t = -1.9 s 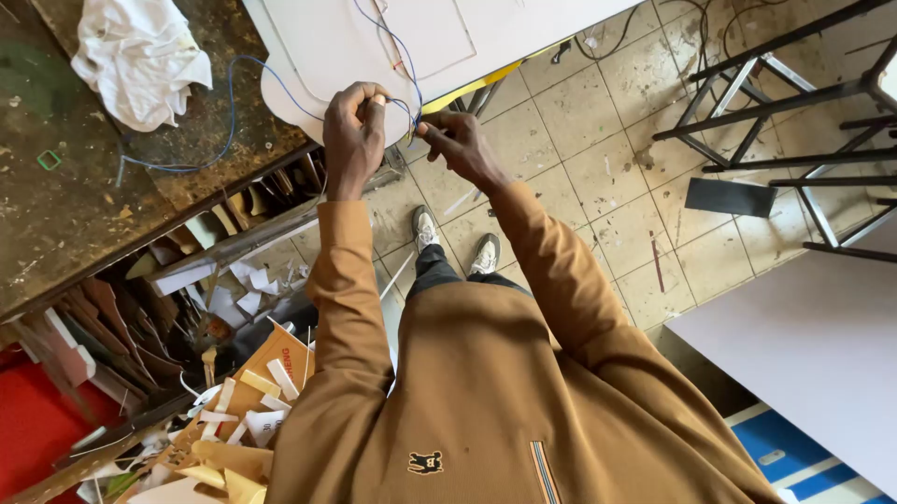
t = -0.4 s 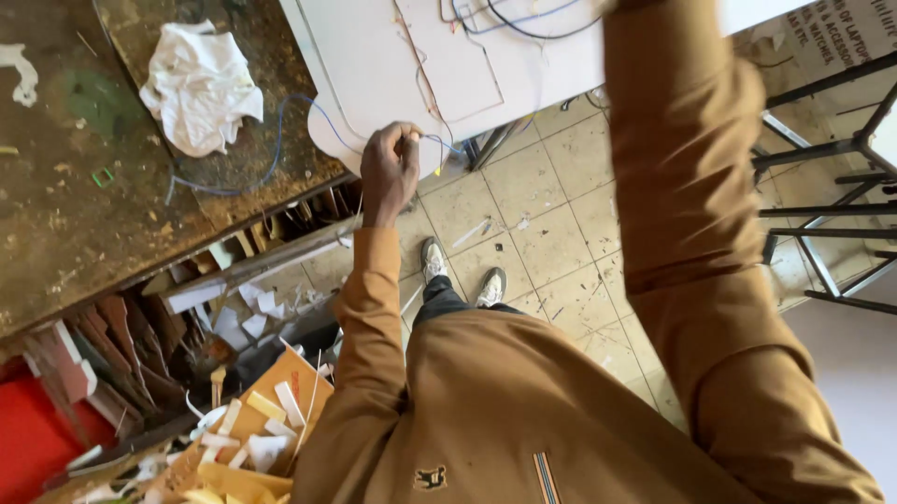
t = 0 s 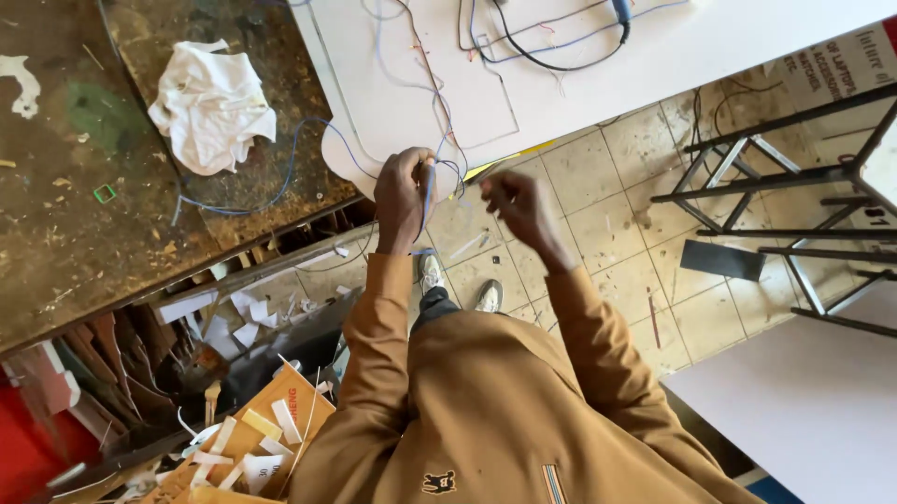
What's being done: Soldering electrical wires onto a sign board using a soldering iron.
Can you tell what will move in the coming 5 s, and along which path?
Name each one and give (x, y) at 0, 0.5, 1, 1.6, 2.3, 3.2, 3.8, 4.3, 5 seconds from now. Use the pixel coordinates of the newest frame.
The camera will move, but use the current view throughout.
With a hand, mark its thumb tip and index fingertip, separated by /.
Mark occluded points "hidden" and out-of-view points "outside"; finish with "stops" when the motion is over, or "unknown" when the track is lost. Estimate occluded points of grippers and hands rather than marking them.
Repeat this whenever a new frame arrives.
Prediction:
long thin blue wire: (439, 160) (445, 153) (440, 149) (450, 148) (459, 133) (445, 139) (430, 174) (357, 227) (299, 226)
thin black wire: (455, 182) (458, 181) (458, 162) (473, 165) (484, 160) (466, 172) (413, 175) (331, 253) (399, 183)
left hand: (431, 159)/(434, 161) (429, 157)/(437, 156) (428, 159)/(436, 156) (446, 168)/(436, 139) (452, 149)/(454, 138) (448, 147)/(434, 149) (356, 182)/(355, 160) (280, 259)/(266, 258) (265, 242)/(289, 222)
right hand: (481, 181)/(478, 184) (465, 251)/(460, 250) (462, 13)/(480, 55) (460, 133)/(456, 130) (470, 129)/(461, 130) (449, 129)/(436, 127) (458, 105)/(443, 101) (350, 211)/(345, 199) (298, 225)/(269, 187)

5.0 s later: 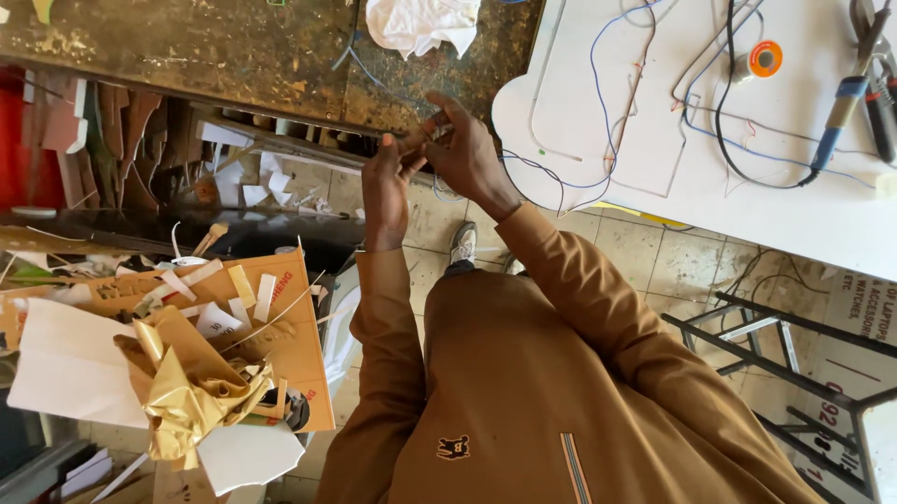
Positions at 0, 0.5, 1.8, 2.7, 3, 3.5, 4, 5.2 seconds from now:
long thin blue wire: (428, 144) (433, 129) (463, 149) (536, 169) (541, 174) (532, 178) (540, 174) (601, 183)
thin black wire: (540, 168) (537, 165) (473, 152) (540, 175) (547, 176) (565, 200) (554, 173) (611, 187)
left hand: (391, 139)/(420, 135) (387, 98)/(405, 83) (442, 149)/(445, 150) (540, 180)/(538, 157) (522, 180)/(521, 181) (507, 184)/(508, 180) (490, 179)/(496, 176) (581, 188)/(585, 189)
right hand: (429, 143)/(428, 94) (433, 138)/(424, 105) (488, 143)/(484, 149) (538, 175)/(540, 182) (567, 177)/(560, 179) (581, 191)/(568, 160) (579, 176)/(573, 174) (628, 172)/(624, 171)

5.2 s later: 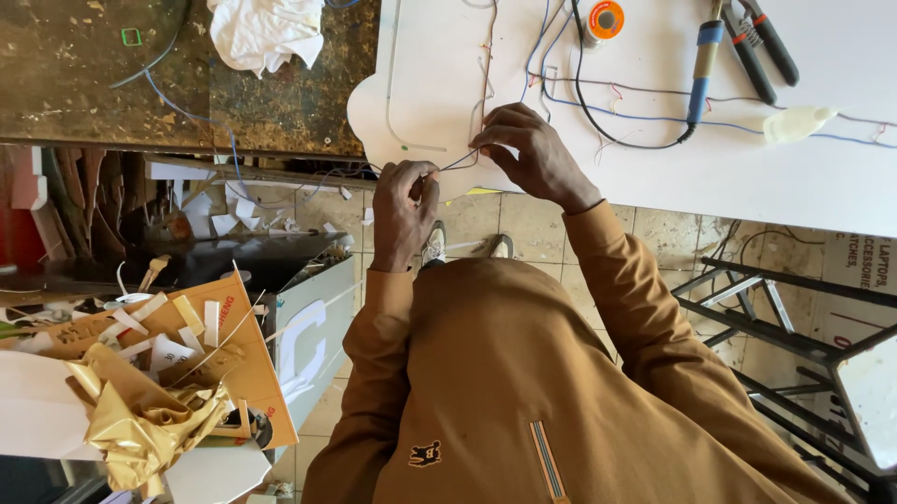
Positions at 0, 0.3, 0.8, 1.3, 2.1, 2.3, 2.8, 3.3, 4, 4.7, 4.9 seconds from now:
blue-handled soldering iron: (708, 42) (708, 42) (708, 42) (708, 42) (708, 42) (708, 42) (708, 42) (708, 42) (708, 42) (746, 14) (648, 87)
long thin blue wire: (453, 164) (460, 162) (462, 161) (462, 160) (461, 147) (477, 137) (472, 135) (471, 127) (481, 127) (469, 131) (464, 131)
thin black wire: (464, 167) (469, 167) (472, 167) (469, 165) (469, 156) (478, 150) (390, 182) (471, 155) (485, 156) (483, 168) (479, 174)
left hand: (433, 171)/(437, 172) (444, 177)/(438, 180) (445, 186)/(435, 197) (442, 186)/(434, 192) (456, 165)/(453, 154) (469, 145)/(468, 137) (472, 138)/(469, 137) (466, 142)/(466, 145) (471, 149)/(474, 148) (466, 149)/(470, 151) (464, 147)/(464, 147)
right hand: (478, 149)/(475, 148) (482, 145)/(481, 144) (485, 129)/(479, 136) (484, 137)/(478, 139) (479, 139)/(479, 137) (479, 133)/(479, 132) (477, 131)/(475, 133) (504, 118)/(496, 104) (695, 129)/(676, 132) (739, 61)/(768, 38) (676, 117)/(680, 96)

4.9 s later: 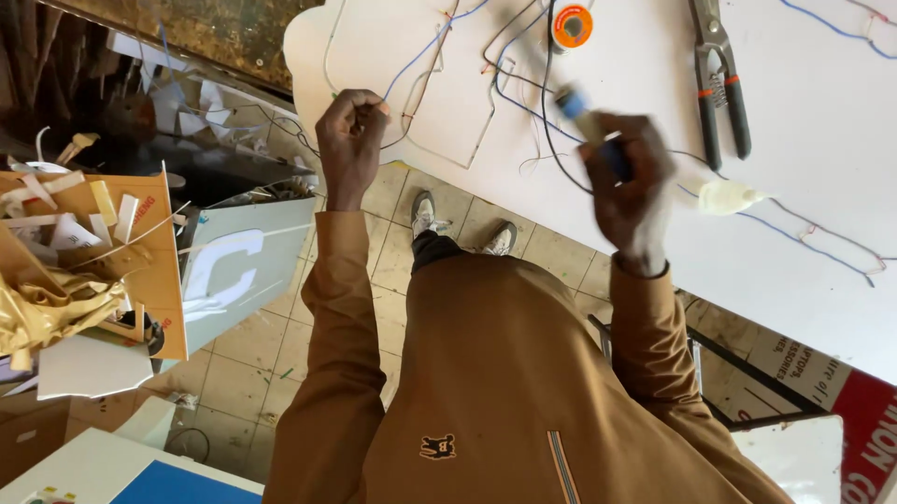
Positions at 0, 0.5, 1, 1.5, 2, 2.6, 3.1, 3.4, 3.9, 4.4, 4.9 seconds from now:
blue-handled soldering iron: (572, 104) (470, 160) (458, 157) (457, 155) (456, 158) (461, 163) (455, 159) (458, 159) (459, 159) (457, 159) (610, 119)
left hand: (384, 107)/(385, 108) (375, 109)/(383, 88) (374, 113)/(385, 92) (371, 113)/(383, 92) (372, 117)/(382, 96) (369, 113)/(380, 93) (371, 115)/(378, 91) (371, 112)/(378, 88) (378, 117)/(381, 87) (378, 110)/(381, 83) (385, 106)/(370, 78)
right hand: (584, 143)/(595, 122) (494, 188)/(496, 163) (479, 183)/(481, 162) (477, 182)/(480, 160) (478, 183)/(477, 163) (479, 189)/(484, 169) (474, 186)/(479, 167) (474, 187)/(480, 165) (475, 188)/(482, 166) (476, 187)/(479, 166) (596, 160)/(614, 151)

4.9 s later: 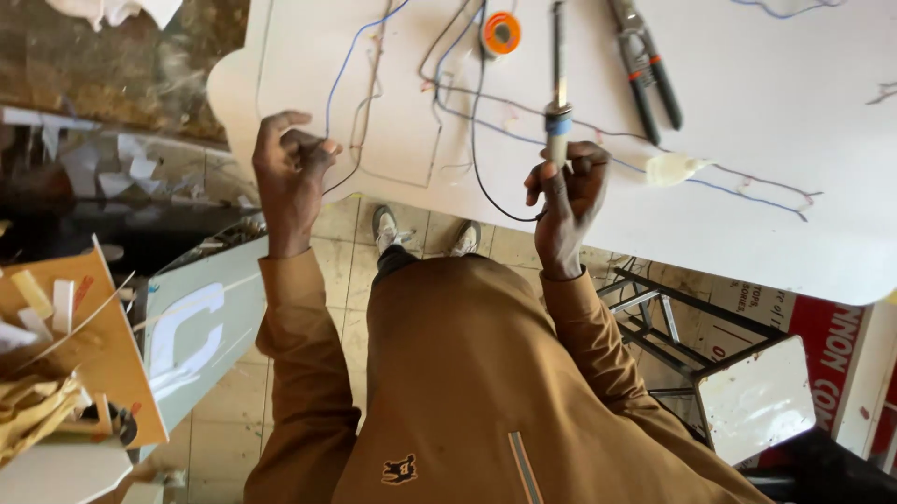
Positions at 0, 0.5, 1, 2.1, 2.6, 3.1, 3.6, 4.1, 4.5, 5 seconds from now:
blue-handled soldering iron: (558, 122) (615, 68) (545, 83) stops
left hand: (333, 144)/(312, 119) (339, 143)/(331, 136) (321, 136)/(322, 136) (313, 122)/(311, 122) (314, 127)/(316, 129) (315, 135)/(311, 139) (312, 138)/(311, 138) (313, 144)/(316, 144) (316, 141)/(314, 136) (311, 142)/(307, 141)
right hand: (553, 164)/(568, 152) (602, 102)/(613, 103) (431, 136)/(408, 128) (324, 116)/(324, 120) (330, 118)/(330, 123) (324, 124)/(324, 126) (325, 128)/(323, 131) (328, 131)/(326, 131) (319, 127)/(319, 126) (316, 134)/(318, 131)

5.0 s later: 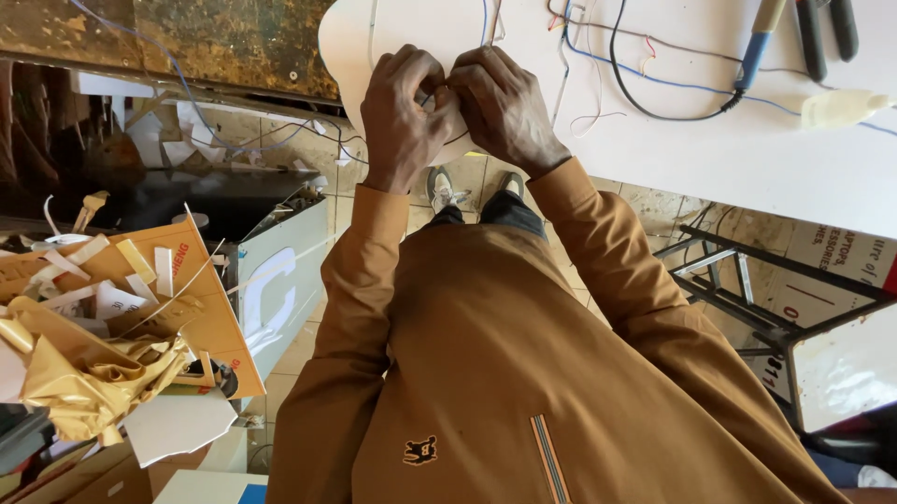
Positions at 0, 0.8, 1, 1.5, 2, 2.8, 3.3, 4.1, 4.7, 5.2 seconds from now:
blue-handled soldering iron: (764, 28) (764, 28) (764, 28) (764, 28) (764, 28) outside (550, 155) (548, 156) outside outside
long thin blue wire: (447, 84) (446, 98) (448, 103) (449, 102) (453, 87) (455, 90) (445, 87) (449, 95) (458, 82) (457, 82)
left hand: (438, 93)/(436, 92) (444, 105)/(440, 105) (440, 115)/(443, 107) (442, 110)/(441, 107) (447, 102)/(446, 104) (448, 107)/(444, 98) (442, 98)/(411, 76) (445, 103)/(414, 82) (452, 95)/(451, 88) (450, 95)/(447, 89)
right hand: (451, 83)/(452, 79) (452, 91)/(452, 93) (447, 98)/(454, 96) (456, 101)/(454, 92) (482, 84)/(477, 69) (788, 60)/(795, 51) (589, 188)/(591, 165) (588, 192)/(590, 168) (766, 62)/(774, 38) (744, 77)/(756, 71)

